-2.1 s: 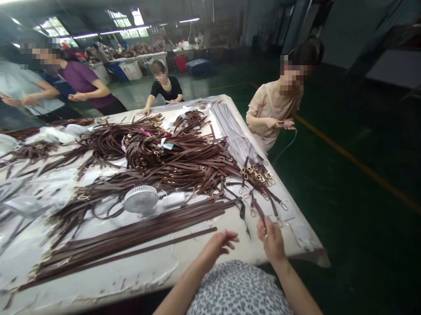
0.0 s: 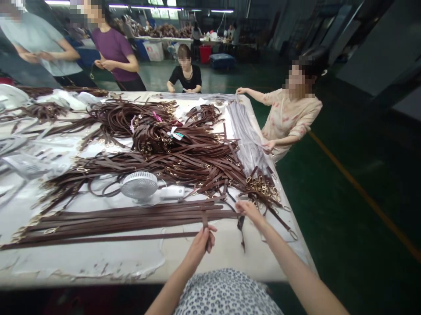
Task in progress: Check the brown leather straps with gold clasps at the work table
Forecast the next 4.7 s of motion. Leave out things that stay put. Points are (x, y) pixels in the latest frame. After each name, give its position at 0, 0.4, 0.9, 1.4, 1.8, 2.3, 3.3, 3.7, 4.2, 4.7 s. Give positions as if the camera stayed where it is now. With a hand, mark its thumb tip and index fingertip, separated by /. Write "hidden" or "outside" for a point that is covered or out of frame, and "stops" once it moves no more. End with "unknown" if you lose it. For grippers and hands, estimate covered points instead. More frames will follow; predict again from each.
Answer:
short brown buckle strap with gold clasp: (206, 227) (264, 229) (237, 236) (221, 243) (238, 248) (237, 244) (235, 247) (230, 250) (226, 250) (225, 250)
long brown leather strap with gold clasp: (105, 240) (105, 240) (105, 240) (105, 240) (130, 246) (140, 248) (139, 262) (147, 255) (143, 250) (145, 250)
left hand: (208, 228)/(214, 232) (228, 264)/(229, 262) (232, 244)/(237, 235) (221, 244)/(217, 238) (198, 239)/(200, 234) (208, 240)/(210, 237) (212, 253)/(213, 248) (205, 247)/(207, 240) (186, 244)/(188, 238) (187, 245)/(190, 240)
right hand: (237, 200)/(235, 205) (264, 224)/(258, 223) (235, 230)/(233, 225) (221, 246)/(217, 237) (227, 249)/(227, 243) (221, 240)/(217, 234) (221, 239)/(227, 251) (204, 243)/(205, 246) (200, 245)/(203, 251) (199, 247)/(205, 251)

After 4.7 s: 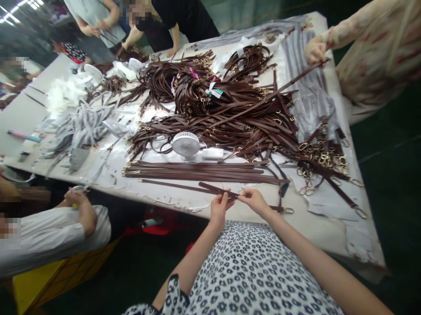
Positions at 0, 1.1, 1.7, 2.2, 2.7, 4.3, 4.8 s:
short brown buckle strap with gold clasp: (264, 204) (245, 199) (262, 161) (287, 190) (277, 205) hidden hidden
long brown leather strap with gold clasp: (194, 188) (189, 191) (167, 219) (201, 204) (202, 205) hidden hidden
left hand: (228, 192)/(230, 190) (232, 202)/(238, 198) (242, 180)/(241, 180) (255, 181)/(256, 154) (251, 180)/(260, 160) unknown
right hand: (238, 197)/(243, 201) (234, 200)/(239, 199) (248, 164)/(248, 154) (284, 180)/(277, 189) (270, 196)/(270, 207) unknown

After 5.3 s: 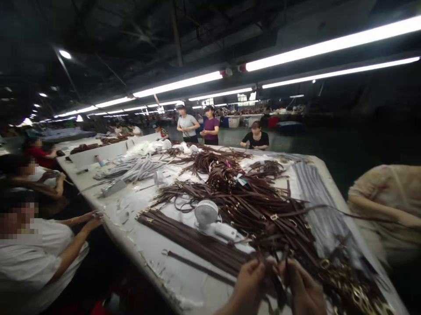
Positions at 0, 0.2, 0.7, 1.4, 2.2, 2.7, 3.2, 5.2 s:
short brown buckle strap with gold clasp: (282, 280) (291, 265) (283, 266) (274, 263) (279, 254) (283, 248) (271, 264) (280, 192)
long brown leather strap with gold clasp: (214, 274) (222, 266) (221, 262) (220, 258) (234, 254) (242, 251) (232, 252) (223, 184)
left hand: (264, 261)/(273, 258) (276, 270)/(266, 236) (265, 252)/(260, 233) (265, 254)/(270, 247) unknown
right hand: (290, 256)/(281, 265) (304, 246)/(293, 257) (292, 251)/(293, 269) (275, 261)/(287, 283) unknown

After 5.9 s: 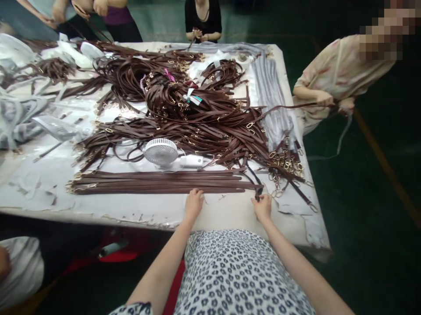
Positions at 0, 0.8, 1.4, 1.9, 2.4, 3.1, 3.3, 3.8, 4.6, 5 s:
short brown buckle strap with gold clasp: (259, 193) (257, 217) (249, 215) (262, 224) (260, 215) (276, 232) (294, 223) (271, 214) (259, 218) (261, 217)
long brown leather strap with gold clasp: (158, 192) (169, 210) (169, 210) (169, 210) (169, 210) (169, 210) (171, 203) (180, 210) (172, 223) (181, 217)
left hand: (203, 198)/(205, 193) (253, 201)/(250, 205) (260, 220)/(254, 207) (247, 205)/(252, 206) (249, 217)/(251, 211) (242, 206)/(243, 201) (243, 212)/(242, 209) (244, 209)/(246, 208) (239, 212)/(240, 206) (237, 215)/(236, 211)
right hand: (254, 196)/(258, 197) (271, 233)/(259, 220) (258, 221)/(256, 204) (266, 201)/(263, 202) (275, 206)/(269, 206) (275, 227)/(268, 230) (303, 221)/(296, 215) (264, 211)/(255, 204) (246, 206)/(245, 208) (256, 207)/(250, 199)

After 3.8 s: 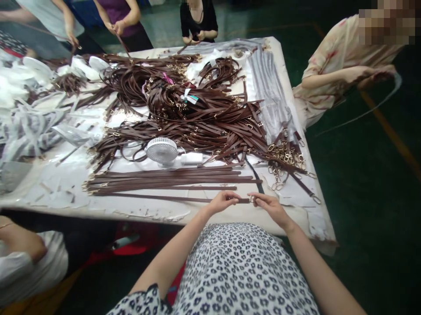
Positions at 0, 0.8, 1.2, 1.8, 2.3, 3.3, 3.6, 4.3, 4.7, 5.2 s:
short brown buckle strap with gold clasp: (262, 202) (251, 206) (251, 204) (241, 206) (240, 206) (239, 208) (238, 209) (233, 180) (243, 192) (239, 194)
long brown leather strap with gold clasp: (172, 199) (164, 208) (170, 203) (166, 204) (167, 204) (165, 202) (165, 199) (162, 225) (167, 208) (171, 208)
left hand: (239, 200)/(241, 200) (232, 202)/(234, 197) (230, 205)/(230, 201) (208, 198)/(211, 195) (203, 197)/(205, 195) (211, 202)/(213, 200) (206, 200)/(212, 199) (226, 191)/(233, 191) (227, 183)/(228, 171) (228, 185)/(230, 172)
right hand: (255, 200)/(249, 195) (239, 196)/(239, 198) (247, 195)/(242, 189) (220, 201)/(222, 201) (216, 201)/(222, 203) (219, 202)/(223, 202) (215, 208)/(219, 202) unknown

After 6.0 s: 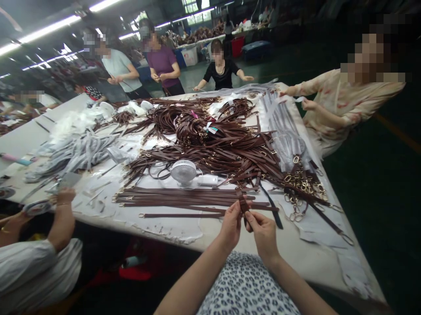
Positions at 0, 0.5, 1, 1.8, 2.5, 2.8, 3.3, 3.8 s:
short brown buckle strap with gold clasp: (248, 219) (248, 220) (248, 219) (245, 222) (251, 223) (245, 223) (256, 225) (256, 211)
long brown leather strap with gold clasp: (196, 215) (197, 215) (196, 216) (195, 218) (198, 222) (198, 242) (200, 233) (200, 229)
left hand: (241, 202)/(247, 198) (242, 206)/(247, 202) (246, 208)/(252, 204) (242, 211)/(248, 206) (242, 212)/(255, 214) (251, 216)/(251, 210) (244, 203)/(256, 203) (246, 200)/(252, 196)
right hand: (246, 211)/(245, 221) (256, 207)/(256, 213) (248, 219)/(249, 227) (247, 221)/(251, 228) (258, 204)/(260, 209) (276, 184)/(277, 187) (272, 199)/(268, 215) (261, 212)/(272, 224)

